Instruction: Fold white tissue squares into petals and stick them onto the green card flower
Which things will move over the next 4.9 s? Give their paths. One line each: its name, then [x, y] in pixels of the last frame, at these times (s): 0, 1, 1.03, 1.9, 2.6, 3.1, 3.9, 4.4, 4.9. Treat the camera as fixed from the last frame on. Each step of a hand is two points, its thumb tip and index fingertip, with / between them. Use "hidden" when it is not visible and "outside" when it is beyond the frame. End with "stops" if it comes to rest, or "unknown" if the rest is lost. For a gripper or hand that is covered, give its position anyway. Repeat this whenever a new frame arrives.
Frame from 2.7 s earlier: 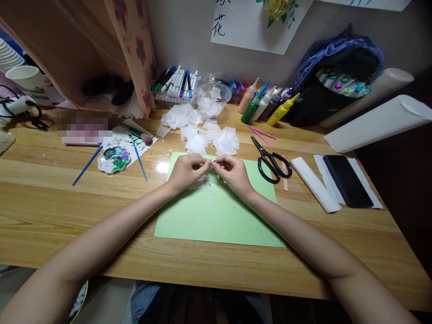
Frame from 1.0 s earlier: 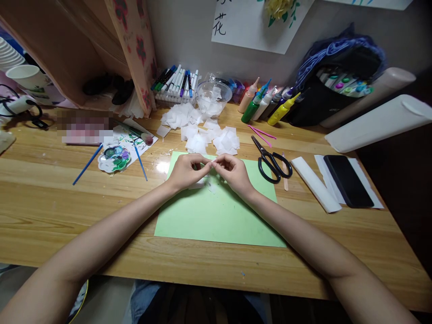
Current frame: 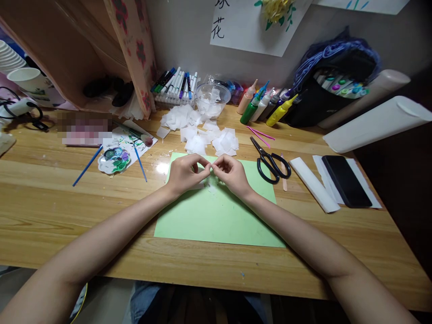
thin white tissue square: [211, 164] [211, 163] [211, 163] [212, 160] [215, 159] [222, 149] [216, 166] [233, 174] [215, 131]
left hand: [210, 167]/[208, 169] [206, 164]/[205, 165] [206, 163]/[205, 165] [207, 164]/[205, 166] [209, 160]/[203, 170] [190, 143]/[188, 136] [202, 167]/[203, 167] [201, 166]/[201, 167] [194, 158]/[199, 150]
right hand: [210, 166]/[215, 169] [212, 167]/[217, 169] [212, 167]/[217, 168] [218, 158]/[221, 166] [220, 155]/[221, 162] [225, 147]/[231, 141] [217, 167]/[218, 167] [239, 172]/[239, 172] [211, 124]/[213, 126]

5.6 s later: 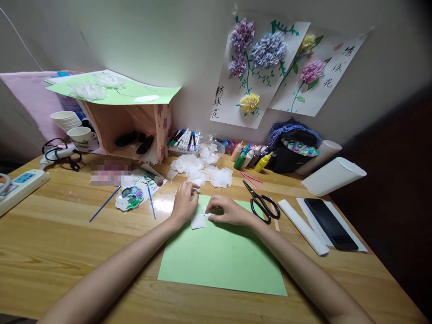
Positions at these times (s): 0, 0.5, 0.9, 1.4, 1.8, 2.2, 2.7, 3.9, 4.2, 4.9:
small white tissue square: [205, 212] [209, 205] [212, 201] [212, 202] [211, 202] [212, 203] [208, 198] stops
left hand: [194, 193]/[199, 189] [200, 195]/[202, 197] [212, 207]/[207, 213] [213, 208]/[210, 215] [211, 206]/[209, 215] [209, 208]/[209, 217] [206, 204]/[207, 215] [210, 203]/[205, 215] stops
right hand: [210, 216]/[207, 214] [210, 206]/[212, 207] [212, 202]/[215, 203] [214, 202]/[216, 204] [212, 205]/[212, 203] [216, 201]/[215, 204] [230, 186]/[230, 180] [213, 205]/[207, 200] stops

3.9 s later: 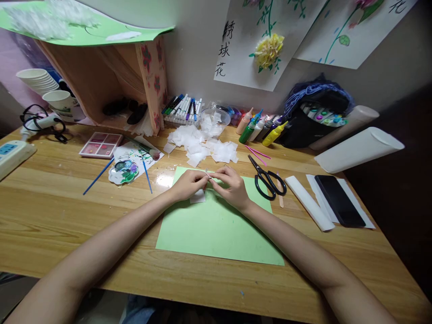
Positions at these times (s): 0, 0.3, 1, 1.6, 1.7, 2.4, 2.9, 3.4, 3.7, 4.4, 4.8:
right hand: [213, 180]/[207, 175] [213, 180]/[206, 175] [213, 181]/[206, 175] [212, 181]/[205, 176] [212, 181]/[205, 176] [212, 182]/[205, 176] [212, 181]/[208, 178] [213, 180]/[212, 181] [212, 181]/[211, 182] [235, 159]/[235, 154] [212, 182]/[205, 176]

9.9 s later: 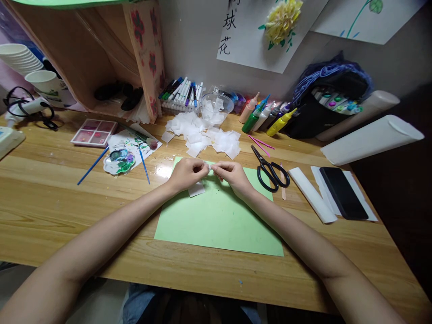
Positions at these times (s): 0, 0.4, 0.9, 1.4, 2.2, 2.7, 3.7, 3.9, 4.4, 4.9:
left hand: [207, 167]/[203, 178] [208, 166]/[202, 178] [207, 166]/[203, 180] [206, 165]/[202, 180] [206, 167]/[203, 181] [206, 165]/[203, 179] [206, 167]/[203, 181] [206, 166]/[204, 180] [210, 166]/[207, 167] [208, 169]/[207, 170]

